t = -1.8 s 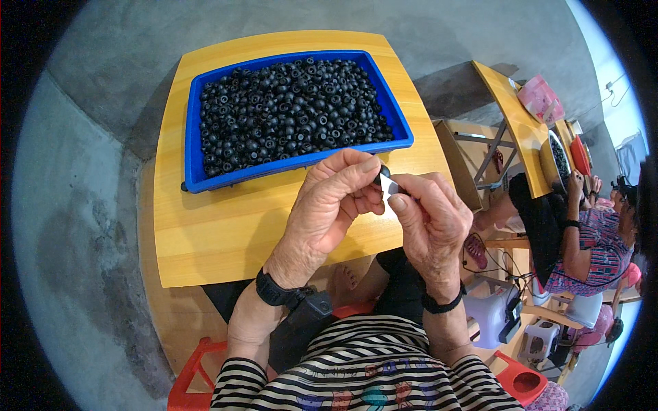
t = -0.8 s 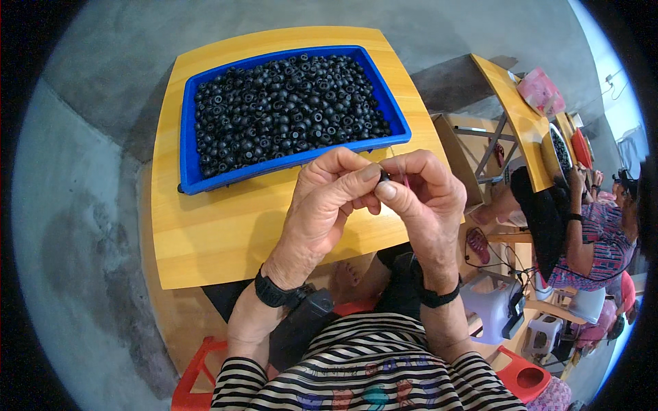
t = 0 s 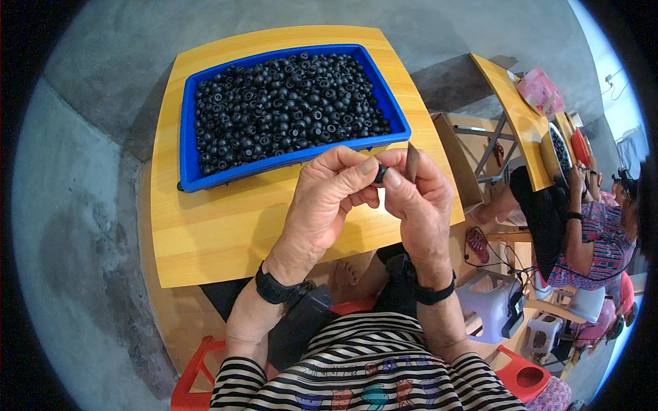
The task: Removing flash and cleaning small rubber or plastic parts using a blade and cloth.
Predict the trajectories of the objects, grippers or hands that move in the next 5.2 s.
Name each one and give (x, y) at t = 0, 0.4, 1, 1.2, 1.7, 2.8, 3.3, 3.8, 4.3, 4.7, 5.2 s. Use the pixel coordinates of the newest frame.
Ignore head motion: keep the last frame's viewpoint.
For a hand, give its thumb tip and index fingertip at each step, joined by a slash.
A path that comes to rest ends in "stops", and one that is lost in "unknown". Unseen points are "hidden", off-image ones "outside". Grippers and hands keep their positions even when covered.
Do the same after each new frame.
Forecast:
utility knife with pink handle: (411, 170) (410, 176) (481, 173) (477, 175) (442, 194) (432, 172) (431, 180) (394, 194) (382, 196) stops
small black rubber cap: hidden hidden hidden hidden (290, 116) (393, 177) (386, 171) (377, 175) (372, 177) (372, 180) (370, 182)
left hand: (367, 163)/(369, 167) (385, 169)/(383, 167) (265, 138)/(257, 124) (268, 133)/(254, 117) (292, 125)/(284, 114) (384, 170)/(388, 163) (372, 166)/(379, 160) (364, 169)/(373, 164) (359, 171)/(368, 166) (357, 175)/(369, 168) (355, 177)/(364, 169)
right hand: (393, 173)/(385, 160) (394, 184)/(386, 174) (474, 173)/(473, 169) (470, 174)/(470, 170) (426, 201)/(420, 187) (399, 180)/(394, 157) (404, 186)/(407, 160) (395, 198)/(398, 186) (378, 203)/(385, 191) (377, 199)/(386, 193) (376, 197)/(384, 193)

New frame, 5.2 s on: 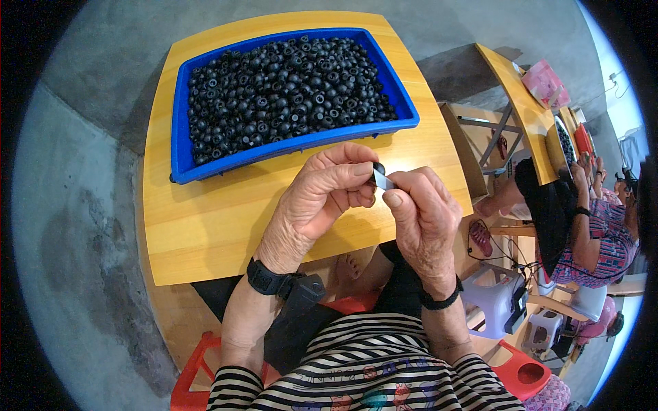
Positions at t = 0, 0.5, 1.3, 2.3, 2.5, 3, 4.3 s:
utility knife with pink handle: (388, 183) (380, 183) (413, 170) (409, 184) (423, 191) (487, 196) (416, 189)
small black rubber cap: (377, 171) (373, 173) (365, 171) (382, 189) (398, 199) (485, 175) hidden
left hand: (361, 165)/(371, 156) (356, 168)/(360, 163) (351, 167)/(353, 163) (368, 178)/(369, 162) (392, 195)/(390, 182) (285, 122)/(278, 108) (296, 176)/(303, 164)
right hand: (385, 188)/(393, 184) (379, 187)/(387, 188) (391, 182)/(392, 170) (386, 192)/(378, 179) (406, 199)/(393, 188) (493, 178)/(487, 174) (408, 196)/(397, 191)

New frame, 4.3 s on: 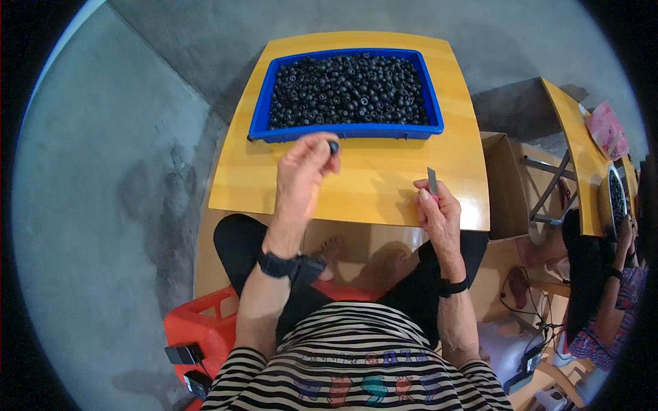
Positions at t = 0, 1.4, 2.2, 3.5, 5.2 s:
utility knife with pink handle: (433, 188) (407, 287) (356, 330) (368, 311) (395, 280)
small black rubber cap: (332, 148) (361, 289) (344, 309) (349, 314) (359, 292)
left hand: (326, 143)/(335, 139) (343, 287)/(353, 275) (324, 309)/(338, 293) (336, 318)/(343, 307) (345, 288)/(346, 279)
right hand: (423, 191)/(417, 187) (370, 293)/(366, 281) (346, 341)/(360, 312) (364, 311)/(375, 300) (370, 287)/(363, 282)

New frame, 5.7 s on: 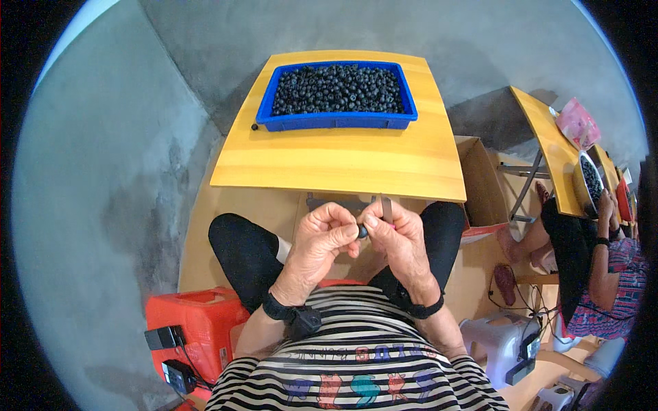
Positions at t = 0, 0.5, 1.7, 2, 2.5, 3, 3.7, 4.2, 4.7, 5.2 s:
utility knife with pink handle: (388, 215) (391, 206) (496, 220) (491, 221) (492, 191) (390, 188) (423, 209) (441, 220) (451, 219) (421, 248)
small black rubber cap: (361, 231) (366, 216) (497, 202) hidden hidden hidden hidden hidden hidden hidden
small black rubber cap: hidden hidden hidden (342, 101) (339, 124) (346, 185) (370, 209) (385, 220) (398, 214) (388, 215)
left hand: (352, 227)/(350, 224) (359, 213)/(358, 209) (344, 106)/(339, 99) (343, 106)/(337, 100) (336, 123)/(338, 118) (343, 194)/(339, 171) (357, 205)/(359, 193) (370, 218)/(370, 205) (383, 211)/(384, 200) (371, 215)/(383, 193)
right hand: (369, 220)/(367, 226) (371, 211)/(368, 210) (503, 199)/(498, 204) (496, 201)/(492, 205) (484, 186)/(478, 182) (356, 196)/(357, 170) (372, 220)/(376, 200) (391, 224)/(392, 209) (407, 219)/(405, 202) (410, 264)/(405, 224)

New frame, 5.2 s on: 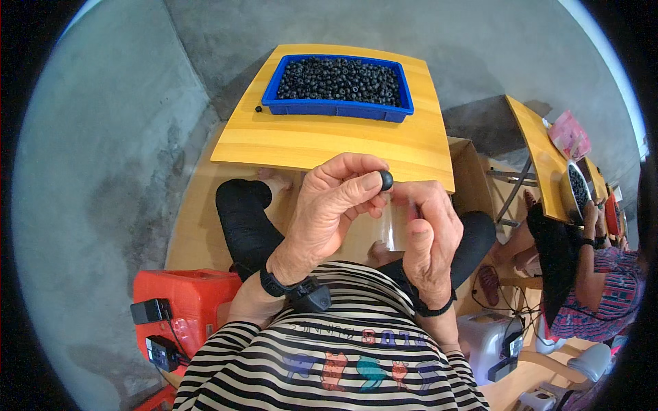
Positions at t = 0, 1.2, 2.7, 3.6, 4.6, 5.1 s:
utility knife with pink handle: (413, 211) (385, 201) (396, 186) (400, 177) (498, 211) (490, 207)
small black rubber cap: (385, 181) (372, 184) (366, 185) (365, 184) (491, 196) hidden
left hand: (370, 178)/(381, 163) (357, 183)/(366, 169) (356, 183)/(356, 172) (353, 178)/(357, 171) (341, 87)/(337, 84) (346, 90)/(342, 88)
right hand: (404, 220)/(399, 192) (370, 209)/(387, 194) (361, 198)/(374, 178) (372, 183)/(370, 181) (496, 194)/(492, 195) (488, 191)/(485, 189)

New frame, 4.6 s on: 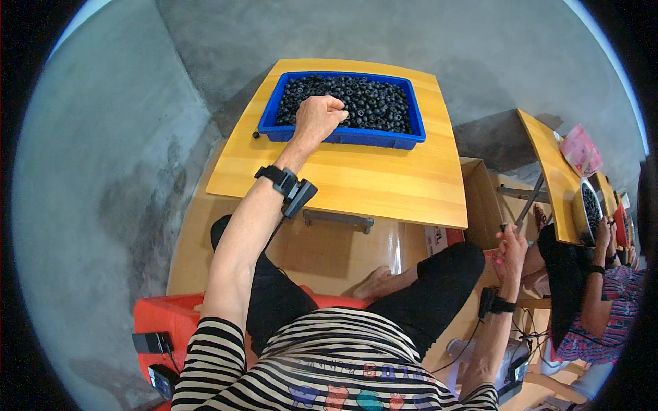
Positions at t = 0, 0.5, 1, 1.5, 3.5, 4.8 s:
utility knife with pink handle: (510, 242) (501, 236) (438, 214) (415, 216) (379, 240) (416, 218)
small black rubber cap: hidden (347, 111) (380, 204) (372, 218) (371, 228) (371, 230)
left hand: (345, 112)/(341, 108) (351, 115)/(346, 112) (375, 209)/(382, 186) (362, 214)/(363, 205) (357, 221)/(369, 216) (362, 228)/(366, 224)
right hand: (509, 225)/(504, 226) (500, 219)/(497, 217) (401, 218)/(406, 188) (371, 226)/(376, 209) (368, 246)/(384, 236) (412, 220)/(411, 227)

